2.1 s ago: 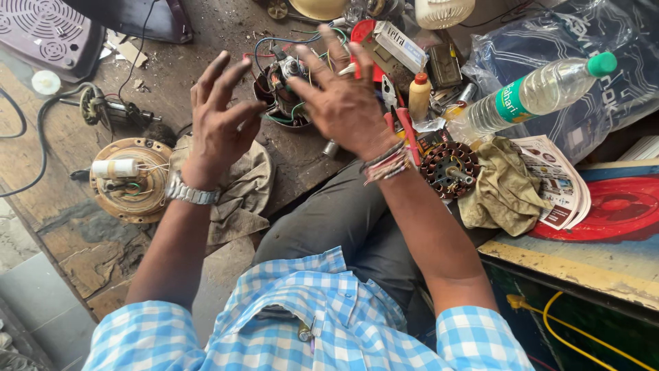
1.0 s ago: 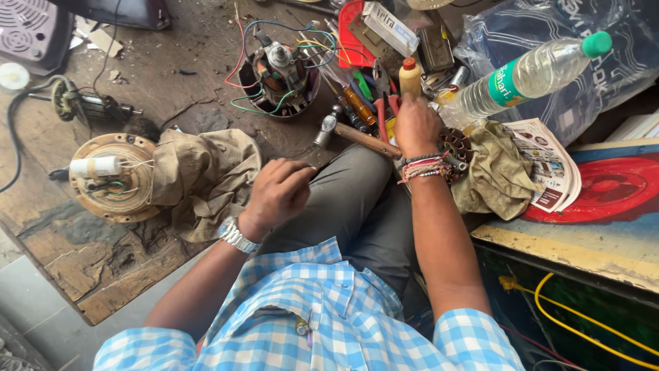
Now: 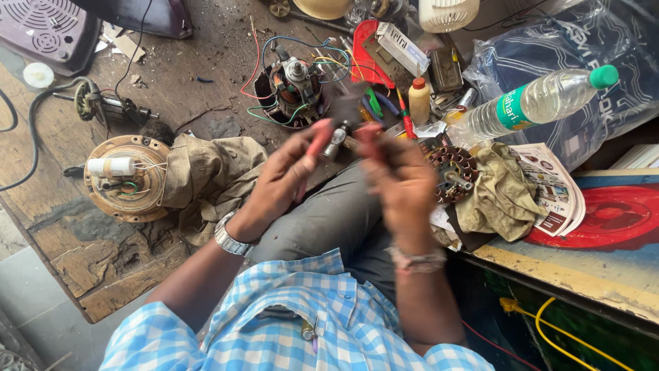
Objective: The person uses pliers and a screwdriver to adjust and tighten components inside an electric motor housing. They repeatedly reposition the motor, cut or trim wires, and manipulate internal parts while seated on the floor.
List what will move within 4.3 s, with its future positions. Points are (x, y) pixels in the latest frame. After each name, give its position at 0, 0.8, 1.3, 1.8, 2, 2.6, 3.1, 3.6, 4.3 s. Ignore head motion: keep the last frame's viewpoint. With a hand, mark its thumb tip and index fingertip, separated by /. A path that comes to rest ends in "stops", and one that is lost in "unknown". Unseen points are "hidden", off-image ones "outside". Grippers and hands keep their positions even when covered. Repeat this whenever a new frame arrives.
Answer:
red-handled pliers: (345, 129) (307, 114) stops
black-handled screwdriver: (351, 116) (351, 116) (351, 116) (351, 116) (351, 116) (350, 114) (430, 60) (351, 13) (353, 22)
left hand: (316, 160)/(328, 147) (297, 170)/(325, 129) (304, 168)/(319, 133) (304, 168)/(314, 134) (305, 156)/(313, 135) (307, 154)/(320, 130) (315, 152)/(330, 127) stops
right hand: (366, 160)/(374, 137) (341, 163)/(348, 139) (339, 158)/(343, 140) (335, 159)/(342, 139) (337, 158)/(340, 139) (361, 123)/(363, 117) (436, 72)/(471, 41) (367, 18)/outside (370, 29)/outside

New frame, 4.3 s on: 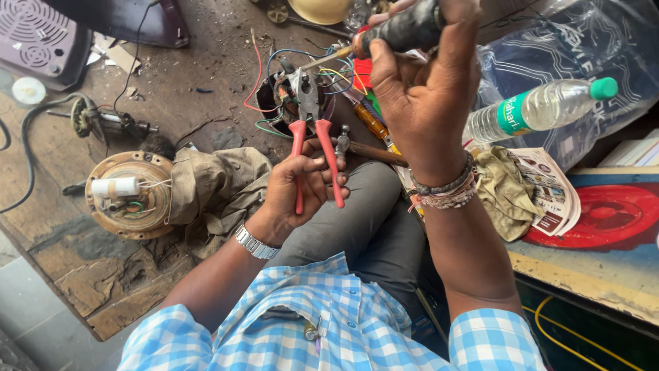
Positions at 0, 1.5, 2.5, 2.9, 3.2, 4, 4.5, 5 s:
black-handled screwdriver: (366, 43) (350, 45) (311, 35) (313, 55) (318, 32) (327, 27) (318, 24) (322, 28)
right hand: (379, 46)/(420, 0) (340, 39)/outside outside outside outside (348, 14)/(343, 12) (333, 13)/(324, 8) (314, 20)/outside

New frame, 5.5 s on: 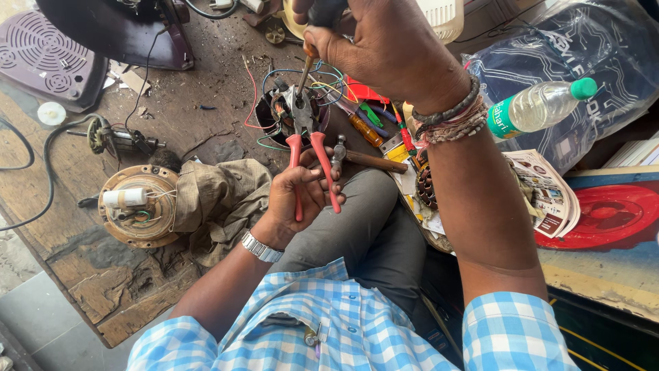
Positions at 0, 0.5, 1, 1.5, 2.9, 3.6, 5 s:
red-handled pliers: (306, 141) (302, 139) (303, 140) (302, 141) (308, 165) (244, 156) (244, 158)
black-handled screwdriver: (312, 46) (310, 55) (334, 89) (312, 54) (442, 124) (359, 124) (372, 144)
electric motor with coloured wires: (290, 109) (290, 109) (290, 109) (290, 109) (290, 109) (290, 109) (305, 112)
left hand: (312, 174)/(329, 148) (307, 175)/(325, 149) (309, 174)/(327, 149) (309, 177)/(326, 150) (296, 212)/(321, 165) (271, 180)/(254, 154) (283, 105)/(265, 75)
right hand: (308, 37)/(311, 13) (313, 53)/(322, 47) (352, 113)/(359, 116) (314, 54)/(301, 7) (436, 135)/(493, 120) (361, 150)/(356, 138) (303, 145)/(340, 111)

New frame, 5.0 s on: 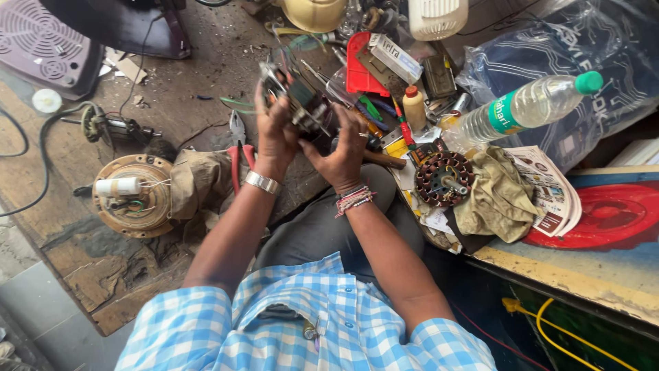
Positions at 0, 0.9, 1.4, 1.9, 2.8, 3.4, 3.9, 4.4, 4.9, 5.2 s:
electric motor with coloured wires: (302, 103) (310, 105) (308, 100) (310, 102) (312, 104) (313, 104) (311, 102) (311, 98) (290, 83) (293, 108)
left hand: (282, 96)/(264, 66) (303, 89)/(276, 66) (297, 87)/(274, 68) (304, 88)/(278, 67) (311, 91)/(283, 67) (310, 90)/(283, 67) (307, 87)/(283, 67) (310, 87)/(279, 60) (315, 102)/(250, 39) (313, 131)/(258, 68)
right hand: (301, 138)/(339, 104) (306, 127)/(335, 98) (305, 124)/(334, 99) (306, 125)/(336, 99) (310, 128)/(349, 99) (312, 130)/(347, 107) (310, 126)/(349, 96) (324, 128)/(371, 98) (333, 121)/(370, 95) (332, 121)/(363, 94)

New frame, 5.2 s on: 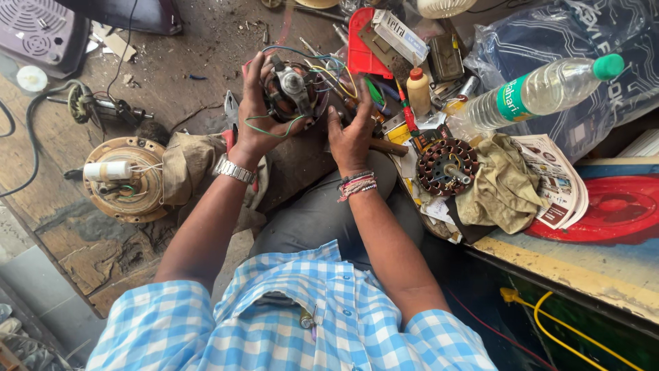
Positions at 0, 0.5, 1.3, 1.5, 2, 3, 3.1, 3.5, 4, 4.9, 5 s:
red-handled pliers: (232, 132) (238, 133) (231, 128) (222, 125) (238, 106) (249, 100) stops
black-handled screwdriver: hidden (353, 103) (357, 100) (356, 100) (358, 108) (367, 106) (388, 111) (401, 47) (333, 37) (302, 32) (294, 34)
left hand: (312, 115)/(254, 46) (272, 172)/(245, 143) (237, 132)/(229, 134) (211, 132)/(224, 127) (229, 136)/(235, 119) (243, 120)/(242, 114) (244, 123)/(244, 119) (241, 119)/(240, 120) (245, 116)/(240, 120) (240, 120)/(239, 118) (240, 120)/(239, 118)
right hand: (331, 105)/(364, 76) (359, 117)/(370, 102) (357, 114)/(370, 105) (360, 112)/(370, 101) (355, 119)/(368, 104) (371, 120)/(386, 106) (390, 116)/(411, 101) (411, 41)/outside (336, 20)/outside (289, 25)/outside outside

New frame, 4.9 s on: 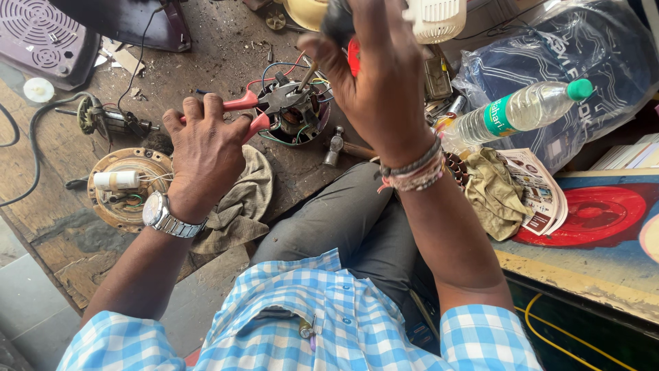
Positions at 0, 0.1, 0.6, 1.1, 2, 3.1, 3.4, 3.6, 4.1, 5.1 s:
red-handled pliers: (255, 111) (256, 111) (255, 112) (257, 111) (256, 110) (232, 165) (273, 191) (320, 174) (376, 131) (350, 103)
black-handled screwdriver: (321, 52) (314, 53) (310, 53) (310, 58) (311, 55) (384, 143) (358, 130) stops
left hand: (243, 133)/(242, 131) (243, 133)/(241, 131) (244, 132)/(242, 130) (241, 132)/(244, 131) (240, 134)/(239, 131) (258, 191)/(256, 184) (283, 209)/(278, 196) (321, 215)/(309, 178) (312, 148)/(260, 110) (323, 127)/(278, 73)
right hand: (305, 45)/outside (312, 22)/outside outside/(294, 22) outside/(295, 32) outside/(302, 25) (396, 158)/(397, 150) (367, 151)/(365, 140) (321, 199)/(318, 170) (368, 165)/(379, 145) (355, 117)/(356, 104)

